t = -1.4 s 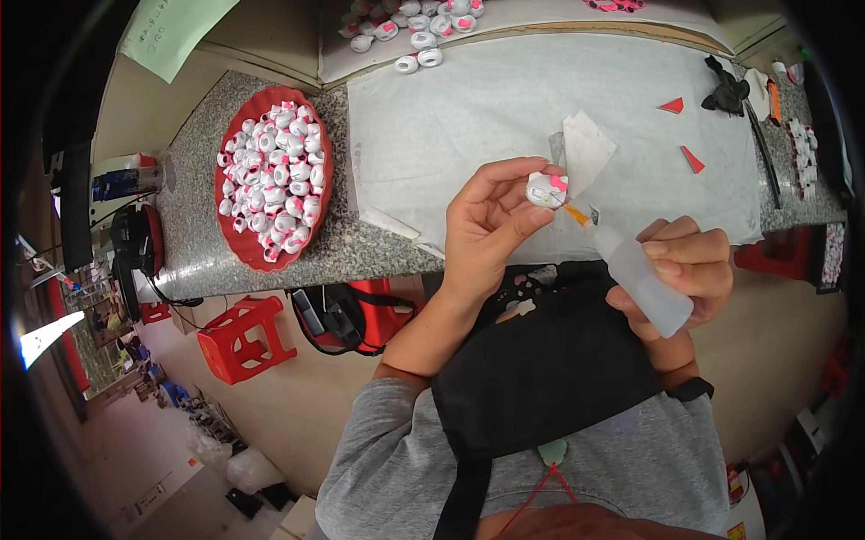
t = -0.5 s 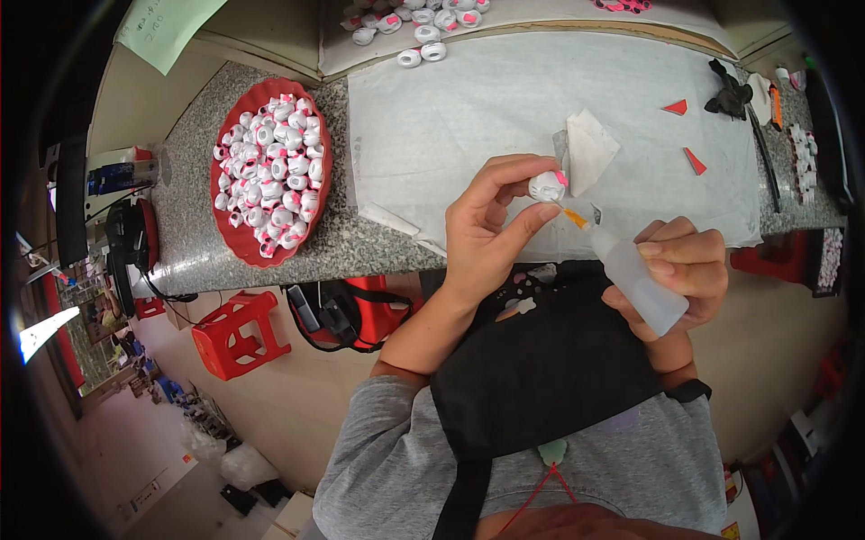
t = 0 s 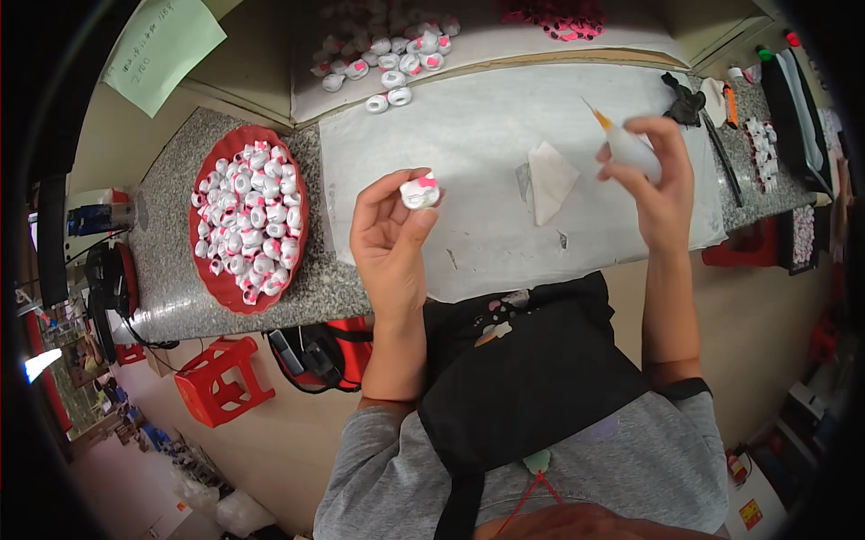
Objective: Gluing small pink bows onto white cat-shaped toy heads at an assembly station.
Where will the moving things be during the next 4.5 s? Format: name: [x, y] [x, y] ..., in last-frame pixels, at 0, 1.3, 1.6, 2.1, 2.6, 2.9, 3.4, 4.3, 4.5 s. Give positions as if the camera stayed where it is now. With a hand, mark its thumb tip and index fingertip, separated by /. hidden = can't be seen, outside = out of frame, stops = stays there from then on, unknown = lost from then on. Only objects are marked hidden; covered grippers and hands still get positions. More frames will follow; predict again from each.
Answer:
translucent glue bottle with orange nozzle: [631, 153] [579, 211] [574, 217] [559, 227] [564, 232] [559, 224] [565, 175] [620, 203] [601, 204]
white cat toy head with pink bow: [420, 192] [504, 211] [503, 219] [507, 236] [512, 244] [509, 236] [478, 211] [481, 209] [488, 211]
white tissue: [550, 180] [550, 180] [550, 180] [550, 180] [550, 180] [550, 180] [547, 190] [563, 213] [556, 180]
tiny pink and black toy sunglasses: hidden [510, 224] [507, 229] [508, 249] [517, 255] [512, 247] [487, 222] [489, 220] [496, 222]
left hand: [435, 213]/[408, 175] [498, 231]/[495, 193] [504, 242]/[497, 199] [498, 255]/[498, 222] [502, 257]/[505, 233] [499, 252]/[500, 220] [478, 228]/[468, 198] [475, 222]/[472, 195] [482, 225]/[480, 195]
right hand: [614, 161]/[633, 139] [530, 226]/[535, 214] [526, 231]/[534, 219] [513, 255]/[508, 215] [518, 262]/[518, 227] [516, 255]/[513, 220] [562, 176]/[564, 163] [581, 199]/[580, 183] [565, 206]/[560, 175]

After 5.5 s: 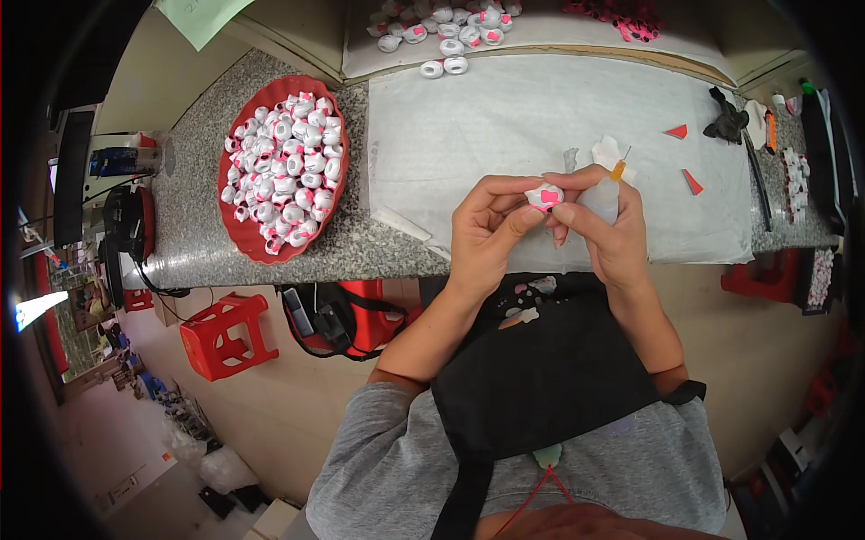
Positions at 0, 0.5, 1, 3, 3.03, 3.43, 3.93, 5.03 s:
translucent glue bottle with orange nozzle: [601, 198] [632, 178] [592, 230] [627, 180] [629, 181] [675, 216] [638, 262] [641, 264]
white cat toy head with pink bow: [545, 197] [525, 192] [524, 197] hidden hidden hidden hidden hidden
white cat toy head with pink bow: [431, 69] [431, 69] [431, 69] [425, 87] [436, 94] [546, 177] [541, 189] [545, 190]
white tissue: [605, 151] [607, 175] [544, 189] hidden hidden [630, 181] stops
left hand: [535, 211]/[533, 182] [531, 210]/[525, 177] [531, 216]/[524, 179] [444, 99]/[433, 84] [451, 107]/[442, 90] [547, 195]/[528, 148] [544, 212]/[528, 163] [547, 214]/[534, 165]
right hand: [561, 208]/[550, 181] [617, 177]/[617, 152] [561, 213]/[558, 198] [622, 197]/[625, 166] [624, 197]/[628, 167] [663, 229]/[695, 196] [596, 283]/[661, 247] [605, 281]/[662, 252]

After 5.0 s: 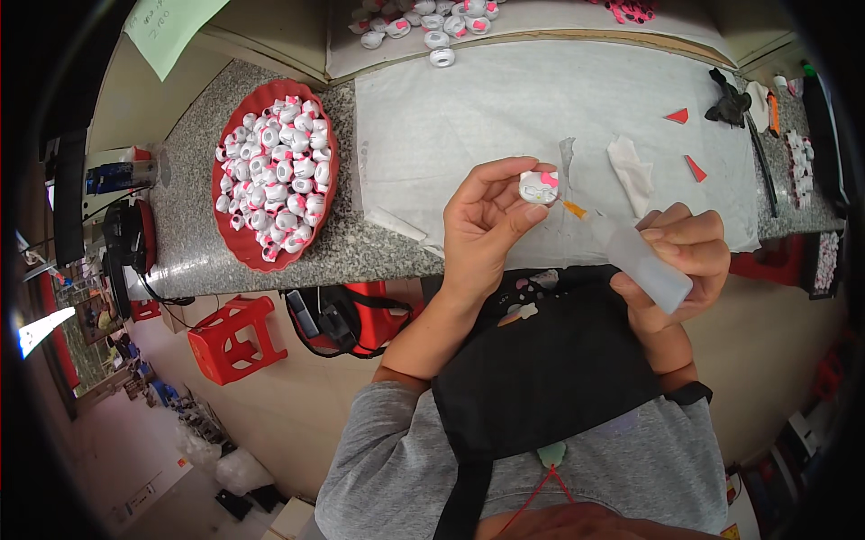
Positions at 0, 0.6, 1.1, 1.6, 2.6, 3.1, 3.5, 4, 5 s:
translucent glue bottle with orange nozzle: [642, 263] [642, 267] [639, 266] [636, 265] [666, 67] [641, 40] [642, 112] [623, 158] [598, 198]
white cat toy head with pink bow: [539, 186] [537, 185] [543, 187] [544, 191] [466, 154] [478, 150] [505, 159] [524, 170] [530, 190]
tiny pink and black toy sunglasses: hidden hidden hidden hidden hidden [624, 24] [580, 109] [561, 159] [535, 202]
left hand: [543, 210]/[527, 159] [543, 210]/[526, 162] [547, 211]/[532, 162] [550, 216]/[538, 168] [473, 174]/[455, 135] [484, 170]/[466, 131] [515, 183]/[495, 139] [531, 194]/[516, 154] [525, 210]/[523, 170]

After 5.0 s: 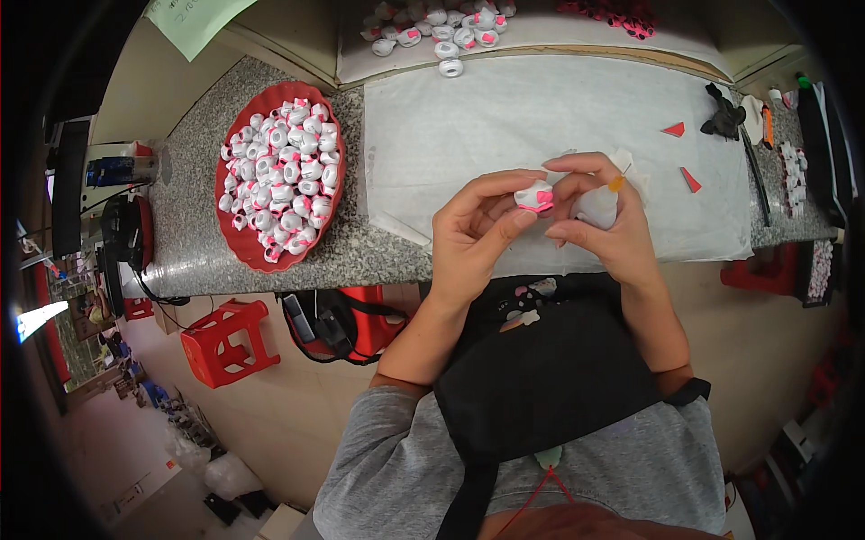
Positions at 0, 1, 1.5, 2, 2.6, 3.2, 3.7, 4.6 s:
translucent glue bottle with orange nozzle: [599, 205] [597, 209] [597, 210] [595, 205] [646, 202] [612, 239] [607, 214] [601, 179]
white cat toy head with pink bow: [534, 197] [546, 219] [544, 208] [538, 207] [531, 191] [547, 204] [550, 198] hidden
white tissue: [631, 173] [631, 173] [631, 173] [631, 173] [624, 182] [561, 198] [605, 173] [605, 173]
tiny pink and black toy sunglasses: [538, 209] [551, 229] [547, 221] [543, 219] [538, 201] [547, 207] [556, 211] hidden
left hand: [529, 216]/[528, 178] [535, 232]/[541, 207] [535, 227]/[537, 193] [534, 226]/[533, 191] [529, 209]/[522, 177] [551, 217]/[544, 186] [546, 213]/[540, 179] [360, 104]/[349, 80]
right hand: [552, 223]/[556, 185] [550, 241]/[549, 203] [556, 225]/[545, 191] [551, 222]/[541, 193] [639, 199]/[635, 176] [580, 223]/[582, 206] [567, 218]/[565, 183] [572, 197]/[581, 133]

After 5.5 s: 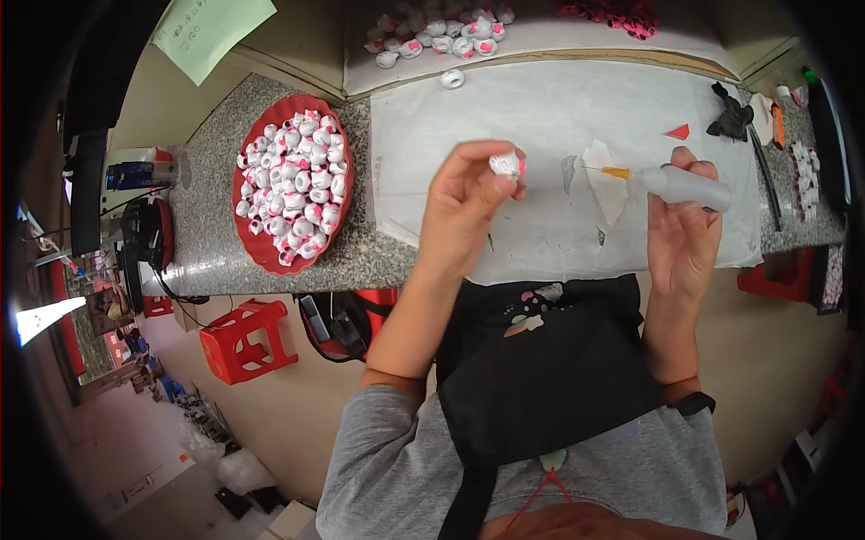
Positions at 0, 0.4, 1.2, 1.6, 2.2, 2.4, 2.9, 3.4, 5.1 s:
translucent glue bottle with orange nozzle: [683, 186] [630, 281] [615, 282] [620, 285] [612, 278] [612, 278] [610, 277] [613, 269] [577, 3]
white cat toy head with pink bow: [507, 165] [521, 198] [521, 199] [522, 201] [517, 199] [522, 200] [529, 204] [525, 198] hidden
left hand: [511, 179]/[508, 147] [529, 221]/[507, 174] [527, 222]/[508, 175] [528, 225]/[508, 174] [526, 221]/[503, 176] [532, 222]/[509, 178] [539, 227]/[522, 185] [533, 221]/[514, 179] unknown
right hand: [682, 203]/[693, 176] [596, 297]/[652, 267] [576, 299]/[630, 272] [580, 300]/[636, 275] [579, 292]/[629, 267] [579, 293]/[628, 267] [572, 293]/[623, 263] [579, 281]/[623, 256] [575, 23]/[583, 6]

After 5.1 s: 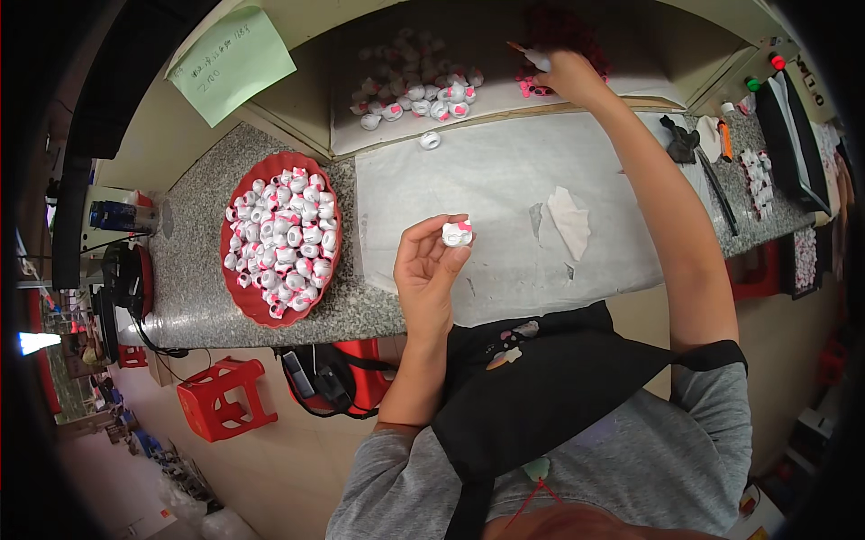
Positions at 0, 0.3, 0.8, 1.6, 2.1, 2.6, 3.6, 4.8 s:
translucent glue bottle with orange nozzle: [538, 59] [573, 70] [605, 220] [571, 242] [566, 255] [565, 258] [561, 253] [558, 251]
white cat toy head with pink bow: hidden [468, 235] [499, 235] [506, 244] [522, 264] [523, 269] [520, 263] [515, 263]
tiny pink and black toy sunglasses: hidden [551, 85] [548, 234] [509, 254] [525, 274] [526, 279] [520, 274] [520, 272]
right hand: [536, 79]/[543, 62] [553, 92]/[554, 83] [560, 239]/[569, 227] [529, 256]/[538, 239] [526, 278]/[518, 247] [528, 286]/[526, 256] [533, 273]/[517, 249] [523, 271]/[520, 246]

